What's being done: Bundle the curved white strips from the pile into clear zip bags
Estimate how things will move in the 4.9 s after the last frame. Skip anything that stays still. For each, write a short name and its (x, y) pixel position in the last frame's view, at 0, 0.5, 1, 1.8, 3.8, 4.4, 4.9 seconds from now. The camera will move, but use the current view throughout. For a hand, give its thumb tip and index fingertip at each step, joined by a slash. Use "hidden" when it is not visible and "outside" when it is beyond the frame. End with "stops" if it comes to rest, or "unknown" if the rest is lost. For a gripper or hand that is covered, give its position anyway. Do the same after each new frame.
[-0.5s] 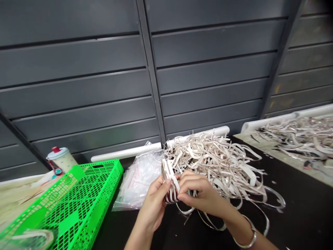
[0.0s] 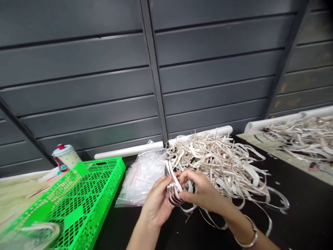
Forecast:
bundle of curved white strips: (174, 183) (176, 186) (180, 187) (194, 198) (210, 182) (202, 178) (209, 172)
clear zip bag: hidden hidden hidden hidden (174, 173) (184, 199) (180, 194)
left hand: (175, 176)/(179, 174) (176, 175)/(180, 174) (179, 177)/(181, 176) (193, 197)/(198, 191) (175, 175)/(170, 174) (179, 183)/(175, 194) (167, 185)/(163, 179)
right hand: (178, 196)/(183, 190) (175, 203)/(182, 208) (185, 217)/(175, 221) (212, 249)/outside (180, 182)/(181, 182) (182, 193)/(187, 199) (186, 185)/(194, 191)

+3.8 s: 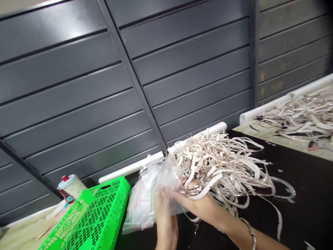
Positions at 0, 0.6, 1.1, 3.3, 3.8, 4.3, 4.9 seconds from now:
bundle of curved white strips: (202, 187) (194, 185) (198, 177) hidden hidden hidden outside
clear zip bag: (169, 184) (180, 210) (177, 205) (188, 221) (177, 216) (176, 244) outside
left hand: (171, 186)/(168, 186) (172, 195)/(172, 206) (164, 199)/(160, 192) (180, 211)/(183, 204) unknown
right hand: (174, 193)/(175, 193) (177, 204)/(183, 209) (179, 194)/(187, 200) (184, 231)/(184, 227) (182, 224)/(190, 219) (176, 212)/(170, 186) outside

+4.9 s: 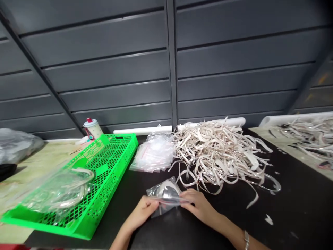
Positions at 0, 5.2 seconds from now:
white cup with blue lid and red cap: (93, 129) (115, 127)
left hand: (160, 199)/(167, 205) (113, 112)/(98, 103)

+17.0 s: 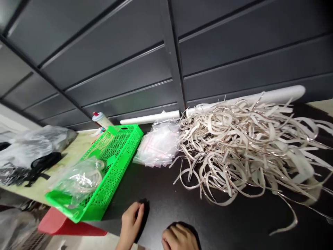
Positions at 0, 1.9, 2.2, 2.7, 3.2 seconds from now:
single curved white strip: hidden (196, 175) (192, 177) (173, 191) (176, 182)
left hand: (144, 205)/(143, 214) (144, 213)/(146, 219) (145, 213)/(147, 219) (145, 213)/(148, 221) (169, 185)/(168, 190)
right hand: (165, 233)/(167, 242) (207, 176)/(209, 170) (206, 176)/(210, 168) (187, 187)/(190, 181) (187, 201)/(181, 198)

